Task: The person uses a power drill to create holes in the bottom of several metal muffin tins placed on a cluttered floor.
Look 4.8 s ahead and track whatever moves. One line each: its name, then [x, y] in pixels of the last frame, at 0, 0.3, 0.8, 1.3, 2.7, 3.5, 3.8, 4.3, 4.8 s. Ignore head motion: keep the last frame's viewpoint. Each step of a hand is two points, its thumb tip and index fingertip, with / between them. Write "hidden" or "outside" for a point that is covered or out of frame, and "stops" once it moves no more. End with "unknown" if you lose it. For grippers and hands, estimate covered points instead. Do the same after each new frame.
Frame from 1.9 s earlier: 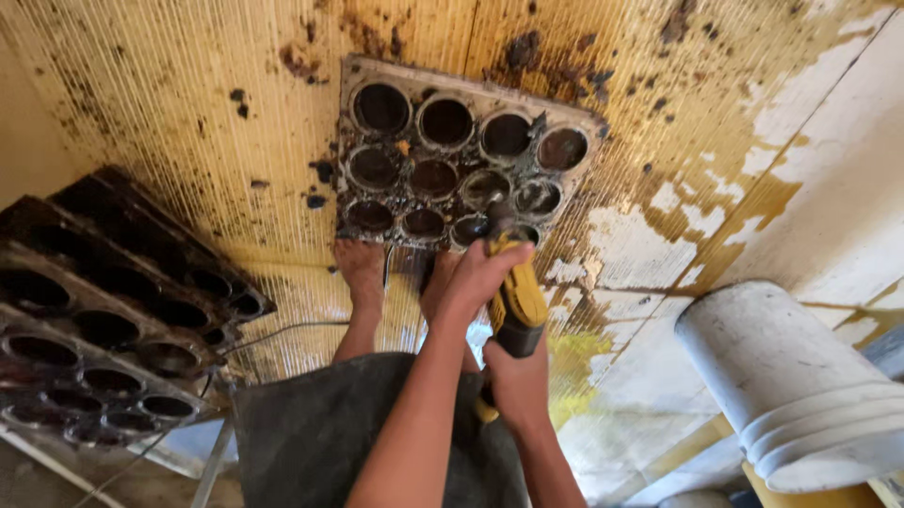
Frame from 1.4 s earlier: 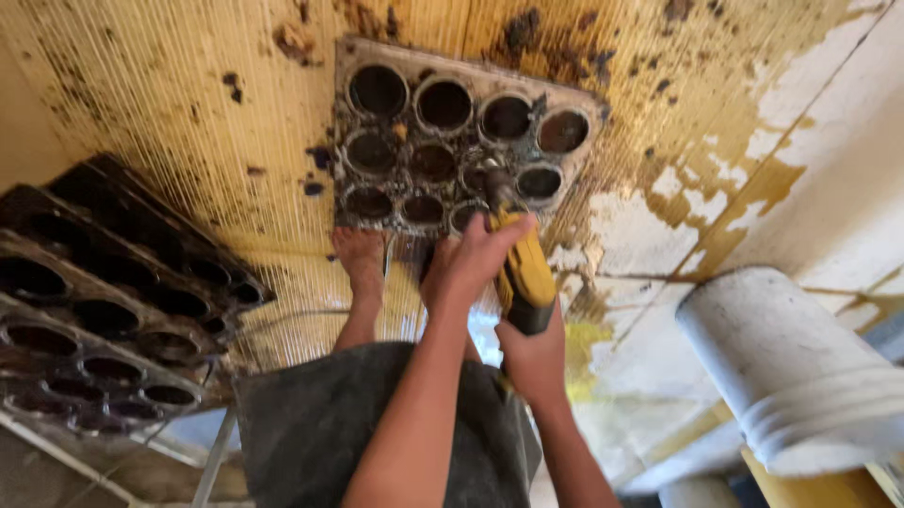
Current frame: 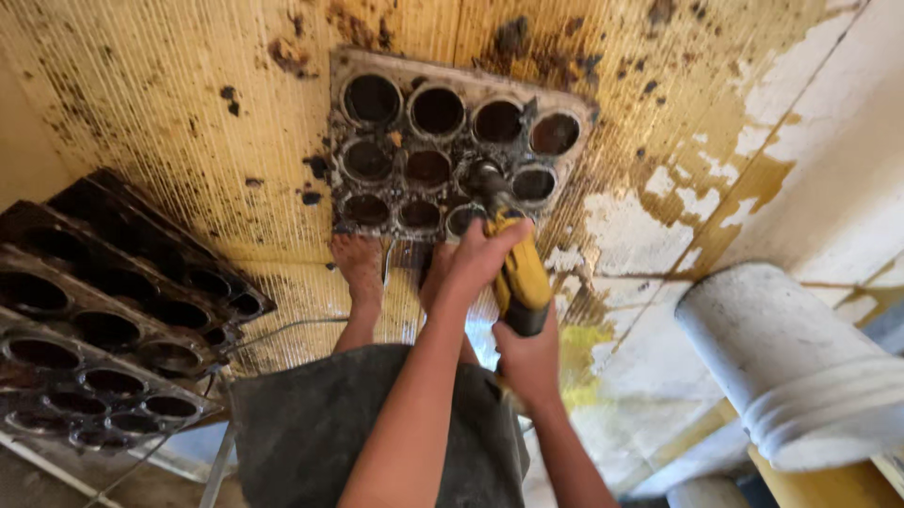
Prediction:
yellow and black power drill: [518, 271] [512, 272] [567, 283] [559, 284] [559, 279] [562, 274] [605, 248] [596, 237] [597, 228]
left hand: [525, 224]/[502, 233] [518, 221]/[479, 226] [578, 238]/[551, 244] [570, 236]/[555, 236] [572, 235]/[542, 238] [577, 228]/[553, 239] [607, 190]/[586, 203] [612, 178]/[580, 186] [604, 177]/[575, 184]
right hand: [500, 323]/[516, 299] [494, 321]/[523, 269] [538, 336]/[542, 326] [534, 340]/[549, 314] [527, 326]/[529, 320] [539, 330]/[548, 320] [576, 317]/[571, 293] [570, 287]/[580, 269] [562, 289]/[561, 280]

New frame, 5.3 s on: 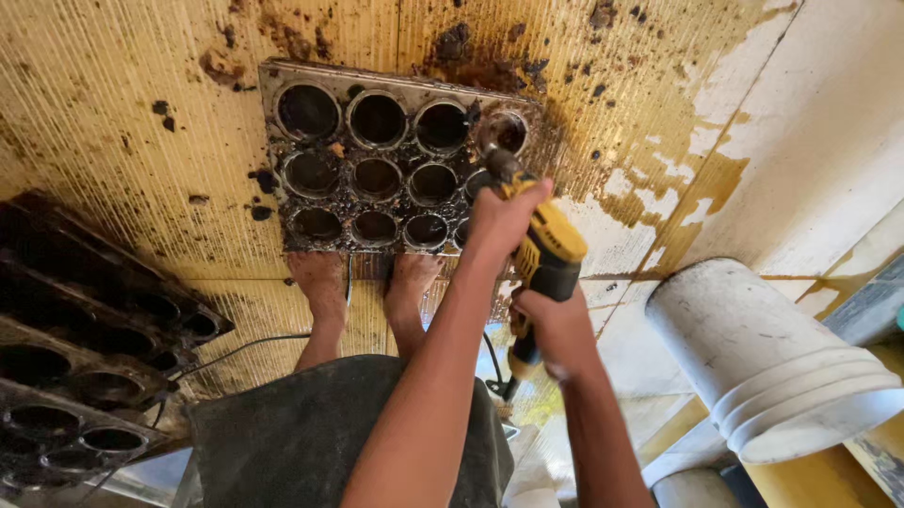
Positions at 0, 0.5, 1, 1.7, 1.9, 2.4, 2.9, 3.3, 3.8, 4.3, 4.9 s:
yellow and black power drill: [547, 237] [549, 244] [549, 240] [543, 240] [537, 251] [510, 253] [511, 251] [503, 248] [467, 263] [446, 233] [451, 232]
left hand: [551, 187]/[534, 205] [555, 191]/[538, 207] [558, 193]/[536, 203] [545, 183]/[514, 197] [549, 194]/[520, 206] [518, 198]/[487, 201] [512, 196]/[478, 205] [510, 188]/[499, 205] [467, 199]/[461, 207] [441, 172]/[433, 186] [443, 177]/[443, 193]
right hand: [520, 300]/[528, 283] [524, 305]/[531, 286] [522, 289]/[532, 275] [508, 298]/[508, 293] [509, 303]/[513, 295] [479, 306]/[491, 292] [484, 304]/[481, 296] [480, 303]/[494, 286] [436, 329]/[469, 283] [417, 297]/[421, 281] [421, 298]/[427, 290]

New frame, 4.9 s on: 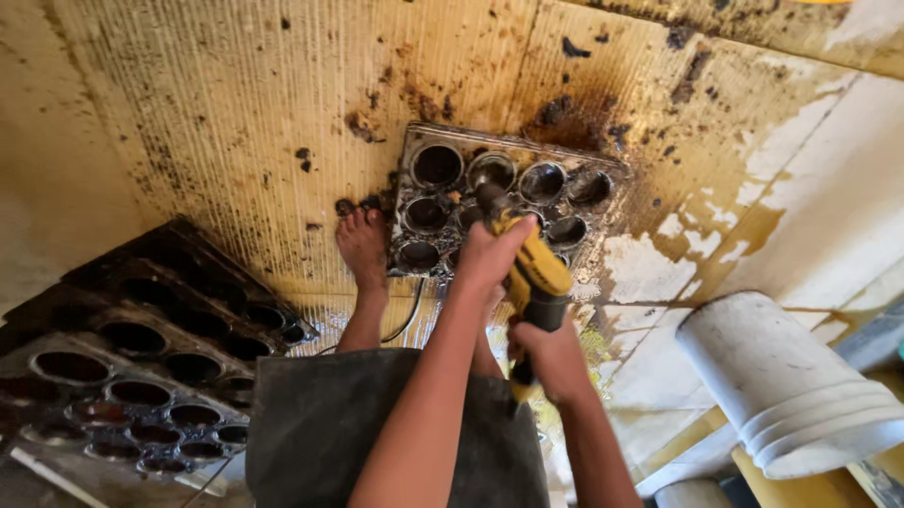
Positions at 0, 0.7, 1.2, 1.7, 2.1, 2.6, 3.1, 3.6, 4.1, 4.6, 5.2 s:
yellow and black power drill: [535, 268] [537, 268] [538, 261] [512, 263] [511, 258] [510, 260] [525, 255] [674, 201] [643, 248] [658, 329] [656, 384]
twelve-cup muffin tin with orange-brown residue: [113, 404] [113, 404] [113, 404] [113, 404] [113, 404] [113, 404] [113, 404] [242, 256] [88, 322] [154, 411] [478, 230]
left hand: [532, 219]/[526, 231] [543, 223]/[528, 234] [544, 208]/[524, 214] [505, 210]/[491, 217] [511, 203]/[492, 213] [503, 204]/[501, 214] [494, 221]/[478, 224] [311, 335]/[320, 327] [197, 395]/[213, 366] [208, 487]/[222, 450] [375, 244]/[362, 248]
right hand: [508, 325]/[511, 318] [512, 329]/[527, 308] [515, 311]/[523, 295] [485, 317]/[502, 276] [496, 308]/[504, 293] [487, 305]/[505, 270] [502, 315]/[502, 302] [660, 272]/[658, 258] [659, 316]/[631, 287] [671, 390]/[648, 359] [660, 454]/[641, 414]

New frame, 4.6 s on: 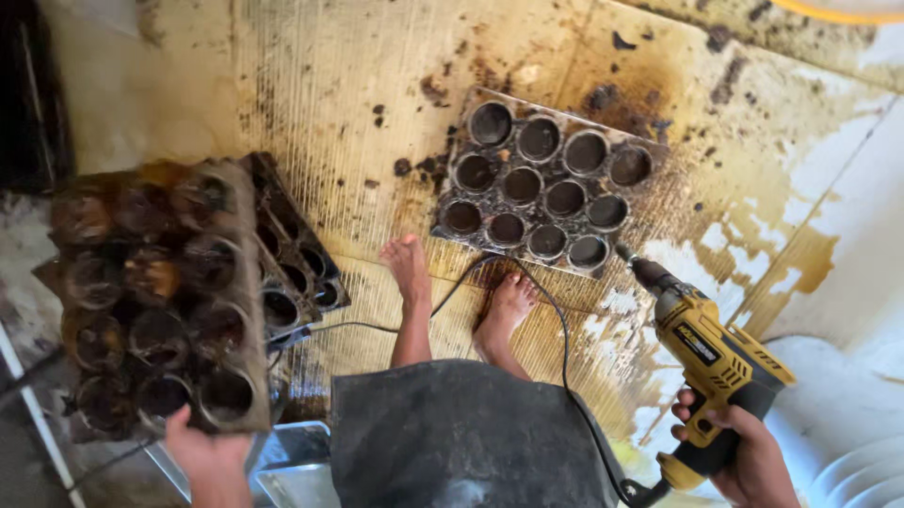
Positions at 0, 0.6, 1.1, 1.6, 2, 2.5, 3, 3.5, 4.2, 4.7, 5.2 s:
yellow and black power drill: [710, 356] [690, 415] [654, 349] [640, 348] [641, 357] [636, 361] [643, 355] [631, 360] [609, 351] stops
twelve-cup muffin tin with orange-brown residue: [158, 301] [575, 193] [692, 205] stops
left hand: [179, 407]/[202, 374] [438, 197]/[418, 200] [598, 292]/[581, 296] [652, 315]/[644, 314] [649, 320]/[615, 312] [646, 326]/[613, 317] [656, 320]/[619, 314] [648, 326]/[597, 315] [624, 317]/[604, 308] [614, 311]/[587, 299] [619, 305]/[590, 298]
right hand: [715, 420]/[689, 386] [686, 487]/[666, 443] [629, 392]/[639, 381] [623, 394]/[638, 371] [616, 397]/[618, 384] [615, 402]/[613, 391] [621, 396]/[626, 383] [614, 398]/[619, 389] [584, 390]/[592, 377] [581, 392]/[582, 381] [586, 388]/[588, 376]

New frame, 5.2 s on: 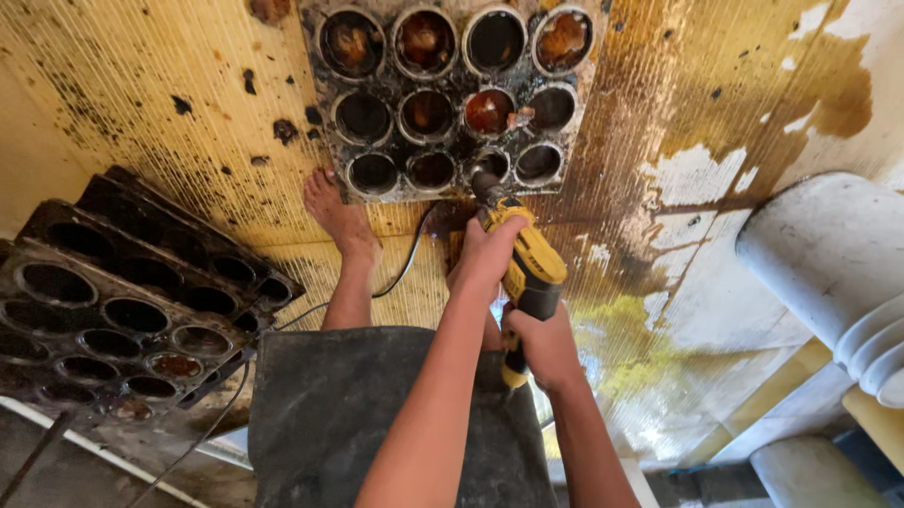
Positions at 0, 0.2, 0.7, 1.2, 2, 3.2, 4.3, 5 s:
yellow and black power drill: [531, 264] [521, 267] [489, 276] [490, 265] [488, 258] [465, 267] [435, 276] [435, 283]
left hand: [523, 216]/[507, 214] [523, 220]/[509, 213] [481, 235]/[477, 227] [482, 228]/[478, 220] [482, 222]/[467, 214] [484, 208]/[485, 226] [443, 220]/[447, 237] [439, 226]/[434, 235]
right hand: [507, 318]/[511, 303] [507, 315]/[521, 290] [477, 338]/[495, 299] [470, 318]/[491, 276] [461, 318]/[466, 294] [449, 321]/[478, 267] [411, 316]/[458, 254] [402, 325]/[445, 264]

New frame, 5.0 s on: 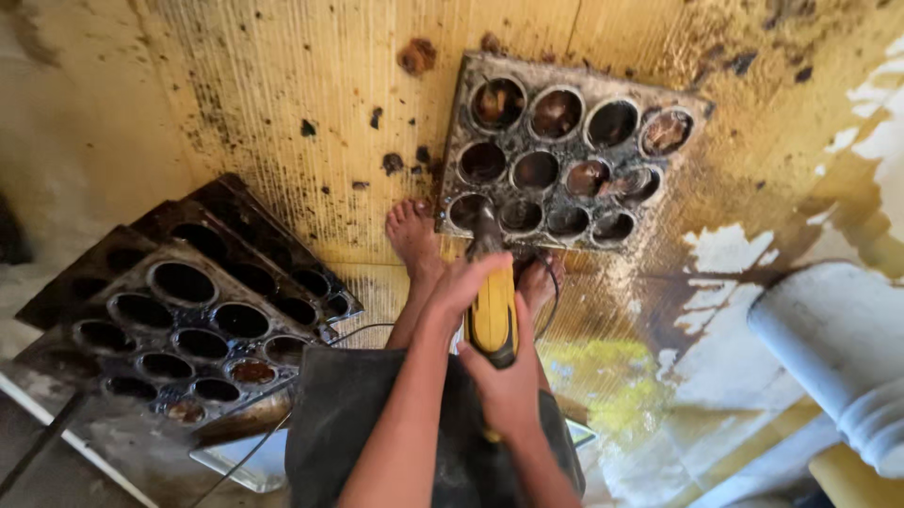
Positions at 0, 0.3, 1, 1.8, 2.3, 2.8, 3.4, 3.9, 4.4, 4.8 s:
yellow and black power drill: [492, 303] [491, 290] [520, 275] [528, 273] [528, 266] [515, 265] [513, 246] [562, 255] [551, 262] [559, 257]
left hand: [498, 249]/[488, 257] [503, 245]/[492, 261] [515, 224]/[519, 233] [534, 215]/[523, 235] [532, 217]/[515, 237] [523, 212]/[513, 236] [516, 192]/[505, 211] [568, 202]/[555, 224] [559, 203]/[541, 225] [559, 203]/[542, 226]
right hand: [466, 340]/[510, 286] [464, 329]/[513, 280] [493, 328]/[534, 261] [503, 310]/[541, 254] [508, 311]/[538, 258] [496, 304]/[535, 252] [495, 292]/[531, 236] [540, 304]/[579, 249] [536, 294]/[576, 245] [542, 295]/[577, 242]

